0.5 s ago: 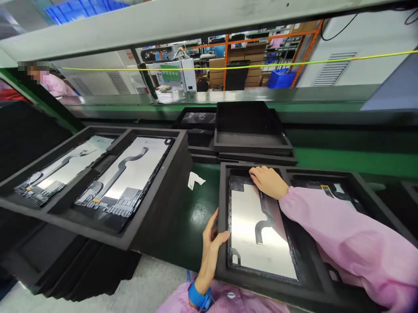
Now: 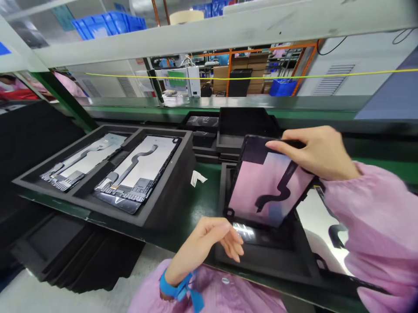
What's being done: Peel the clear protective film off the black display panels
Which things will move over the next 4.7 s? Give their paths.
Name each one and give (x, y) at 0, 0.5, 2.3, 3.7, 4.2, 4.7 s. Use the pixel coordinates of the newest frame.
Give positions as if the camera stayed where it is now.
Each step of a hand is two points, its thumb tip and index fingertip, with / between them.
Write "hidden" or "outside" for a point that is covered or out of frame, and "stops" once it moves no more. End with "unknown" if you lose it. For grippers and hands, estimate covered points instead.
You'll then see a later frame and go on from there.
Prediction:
black display panel with clear film: (269, 183) (237, 211) (245, 230) (279, 210) (282, 207) (272, 202)
left hand: (232, 221)/(240, 244) (221, 196)/(216, 179) (210, 213)/(198, 184) (228, 174)/(224, 157) (227, 163)/(227, 145) (230, 184)/(224, 163)
right hand: (261, 146)/(282, 154) (254, 238)/(265, 228) (278, 265)/(267, 275) (295, 150)/(298, 165) unknown

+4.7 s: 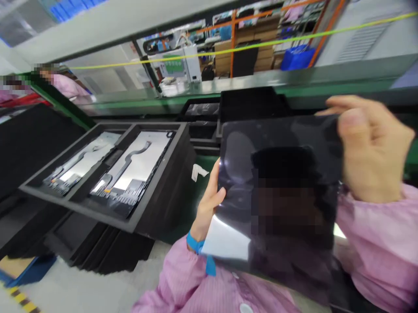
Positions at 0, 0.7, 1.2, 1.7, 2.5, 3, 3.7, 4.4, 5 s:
black display panel with clear film: (278, 204) (259, 217) (284, 208) (54, 140) hidden outside (118, 168) stops
black display panel with clear film: hidden hidden hidden (257, 208) (257, 208) (257, 208) (257, 208) (264, 199) (276, 197)
black foam tray: (255, 104) (255, 104) (255, 104) (255, 104) (105, 159) (117, 166) (97, 163) stops
left hand: (227, 183)/(221, 158) (204, 206)/(194, 188) (238, 219)/(223, 178) (14, 173)/outside unknown
right hand: (344, 114)/(325, 106) (318, 241)/(308, 250) unknown

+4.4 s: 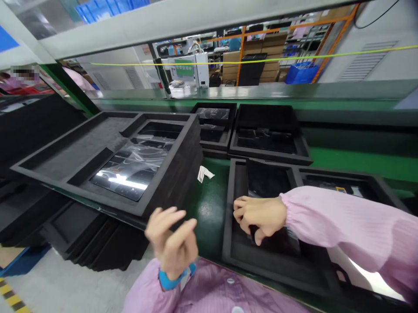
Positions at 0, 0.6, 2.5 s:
black display panel with clear film: (271, 204) (290, 201) (282, 222)
left hand: (184, 218)/(192, 219) (273, 216)/(253, 184) (235, 220)/(223, 179)
right hand: (259, 242)/(251, 233) (335, 141)/(324, 140) (307, 294)/(284, 260)

